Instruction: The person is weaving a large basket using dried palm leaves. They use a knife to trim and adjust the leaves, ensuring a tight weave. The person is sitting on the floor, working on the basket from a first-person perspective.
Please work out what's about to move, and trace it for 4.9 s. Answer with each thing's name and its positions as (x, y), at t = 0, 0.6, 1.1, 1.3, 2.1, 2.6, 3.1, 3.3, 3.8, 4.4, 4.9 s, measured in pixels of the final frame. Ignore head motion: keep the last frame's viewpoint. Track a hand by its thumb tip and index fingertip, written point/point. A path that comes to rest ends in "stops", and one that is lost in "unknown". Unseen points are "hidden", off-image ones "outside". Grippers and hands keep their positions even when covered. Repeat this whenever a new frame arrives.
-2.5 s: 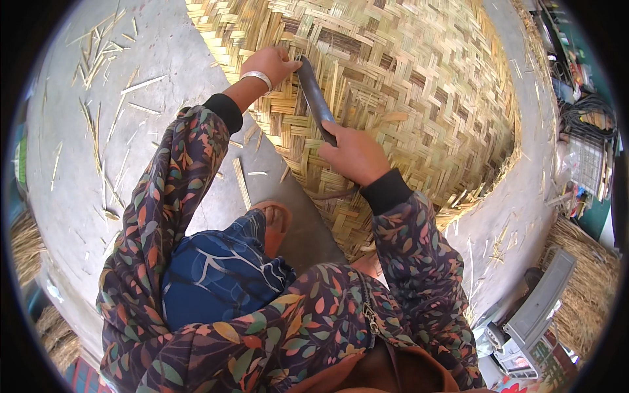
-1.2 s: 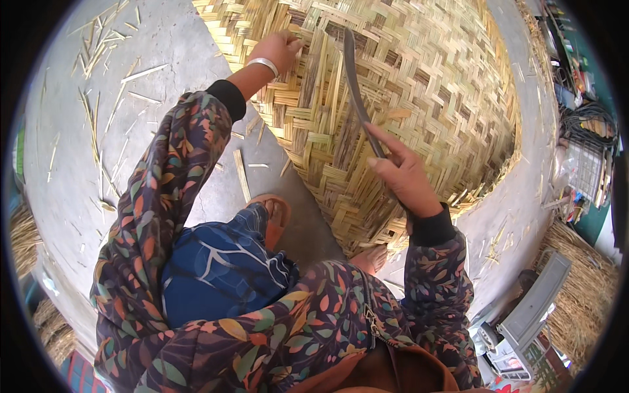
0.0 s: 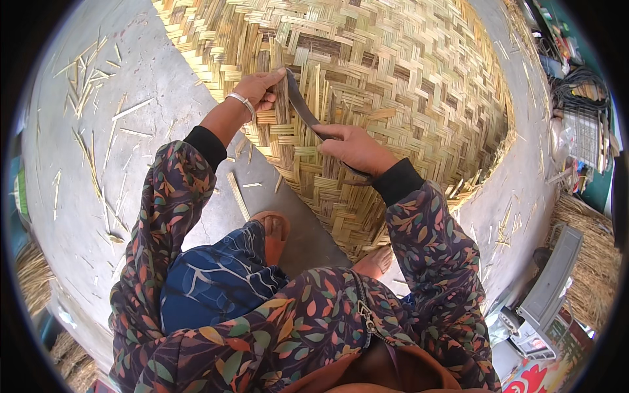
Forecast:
long curved metal knife: (313, 122) (306, 112) (306, 116) (305, 115) (306, 108) (302, 113) (299, 111) (301, 110) (305, 110) stops
left hand: (284, 70)/(283, 82) (277, 67)/(277, 80) (276, 66)/(277, 81) (275, 65)/(276, 80) (281, 66)/(281, 81) (285, 65)/(279, 79) (283, 79)/(274, 90) (285, 82)/(275, 92) (286, 70)/(277, 83) stops
right hand: (324, 145)/(317, 127) (308, 135)/(308, 120) (316, 138)/(311, 126) (311, 136)/(308, 125) (310, 130)/(311, 118) (301, 135)/(303, 118) (300, 137)/(302, 117) (301, 139)/(303, 117) (308, 139)/(310, 117) stops

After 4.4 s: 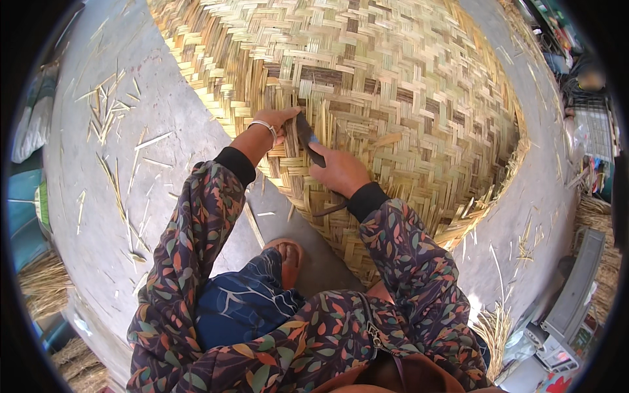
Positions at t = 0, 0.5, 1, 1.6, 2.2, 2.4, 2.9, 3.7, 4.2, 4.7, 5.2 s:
long curved metal knife: (312, 144) (312, 146) (313, 144) (310, 142) (356, 202) (371, 177) (334, 184) (324, 158) (317, 162) stops
left hand: (299, 106)/(289, 118) (295, 110)/(288, 119) (291, 111)/(292, 115) (295, 123)/(273, 123) (294, 124)/(276, 124) (294, 111)/(287, 112) (301, 125)/(301, 131) (300, 117)/(297, 126) (304, 118)/(296, 127) (305, 120)/(297, 134) (305, 122)/(299, 134)
right hand: (315, 169)/(315, 146) (315, 169)/(315, 145) (315, 171)/(317, 148) (311, 168)/(313, 147) (374, 237)/(367, 207) (384, 218)/(376, 185) (353, 218)/(341, 188) (330, 176)/(326, 162) (319, 188)/(322, 167) stops

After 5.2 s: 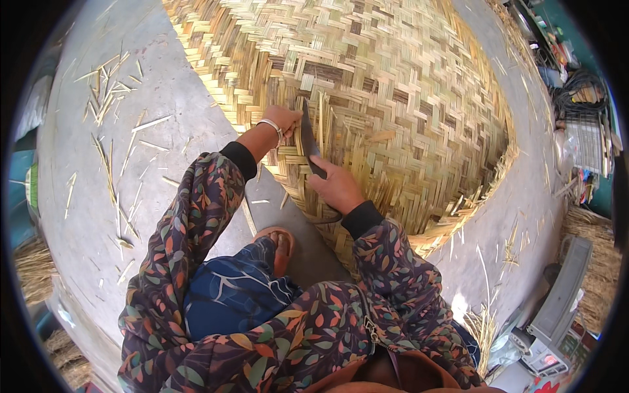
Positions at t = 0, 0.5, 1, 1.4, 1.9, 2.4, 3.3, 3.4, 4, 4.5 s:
long curved metal knife: (312, 152) (312, 150) (313, 150) (339, 180) (348, 199) (353, 217) (351, 213) stops
left hand: (303, 115)/(297, 127) (302, 111)/(297, 121) (302, 120)/(288, 126) (305, 132)/(289, 133) (304, 124)/(292, 126) (304, 123)/(294, 123) (301, 124)/(293, 119) (303, 124)/(293, 120) (299, 125)/(292, 119) (319, 120)/(310, 110)
right hand: (311, 178)/(315, 160) (312, 179)/(316, 160) (314, 178)/(316, 159) (348, 209)/(345, 187) (356, 231)/(354, 202) (368, 243)/(368, 208) (367, 240)/(364, 206) (366, 240)/(364, 205) (365, 238)/(364, 203) (371, 237)/(365, 206)

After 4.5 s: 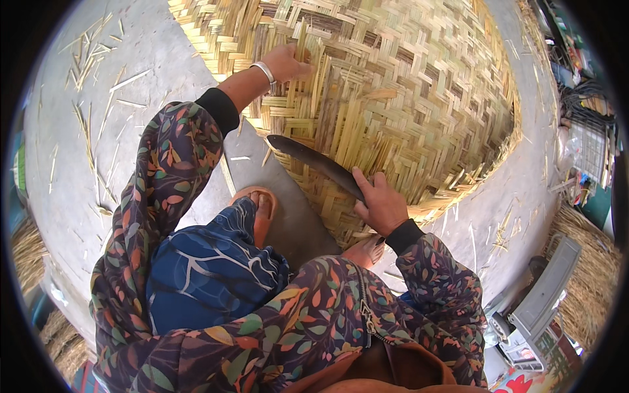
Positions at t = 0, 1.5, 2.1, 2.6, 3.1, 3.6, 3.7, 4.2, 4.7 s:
long curved metal knife: (339, 176) (338, 97) (328, 91) (369, 85) (325, 133) (321, 111) (319, 109) (307, 108) (310, 108)
left hand: (315, 71)/(306, 61) (294, 38)/(291, 33) (286, 52)/(284, 50) (282, 109)/(283, 109) (297, 75)/(292, 84) (292, 71)/(290, 81) (295, 67)/(293, 79) (297, 73)/(289, 84) (299, 80)/(280, 83)
right hand: (363, 203)/(359, 169) (354, 122)/(350, 98) (344, 111)/(342, 95) (371, 111)/(375, 86) (339, 151)/(327, 132) (329, 130)/(325, 116) (322, 131)/(321, 114) (305, 131)/(311, 111) (308, 135)/(313, 117)

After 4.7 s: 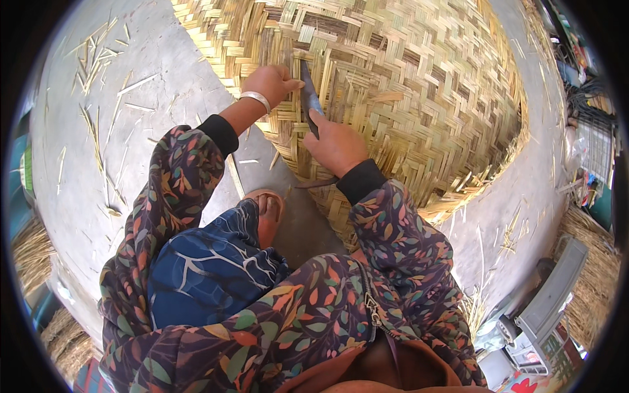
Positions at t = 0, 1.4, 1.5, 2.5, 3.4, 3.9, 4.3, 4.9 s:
long curved metal knife: (314, 112) (330, 127) (330, 126) (316, 120) (379, 168) (378, 163) (355, 165) (337, 141)
left hand: (302, 84)/(284, 87) (303, 76)/(302, 84) (304, 74)/(302, 83) (311, 78)/(302, 88) (307, 96)/(297, 93) (318, 101)/(313, 102) (322, 106)/(321, 108) (308, 94)/(307, 99)
right hand: (313, 139)/(317, 121) (339, 151)/(333, 136) (340, 151)/(333, 138) (314, 146)/(319, 123) (389, 212)/(386, 175) (383, 202)/(377, 166) (364, 203)/(356, 170) (346, 167)/(342, 150)

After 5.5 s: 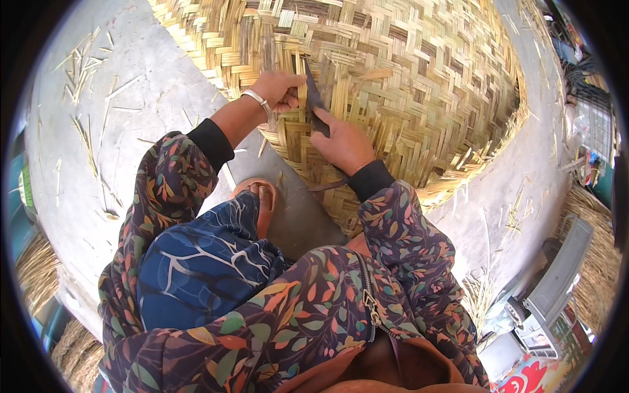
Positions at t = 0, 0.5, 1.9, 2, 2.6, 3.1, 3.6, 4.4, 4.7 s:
long curved metal knife: (317, 111) (319, 110) (373, 153) (358, 160) (336, 135) (325, 125) stops
left hand: (305, 74)/(301, 87) (308, 85)/(301, 97) (326, 90)/(324, 87) (323, 96)/(322, 96) (306, 93)/(299, 99) (312, 84)/(307, 98) (308, 100)/(304, 107) (315, 97)/(298, 110) (312, 107)/(288, 108)
right hand: (317, 137)/(321, 115) (318, 138)/(321, 113) (385, 198)/(375, 158) (375, 202)/(363, 164) (348, 162)/(341, 141) (324, 148)/(328, 125) stops

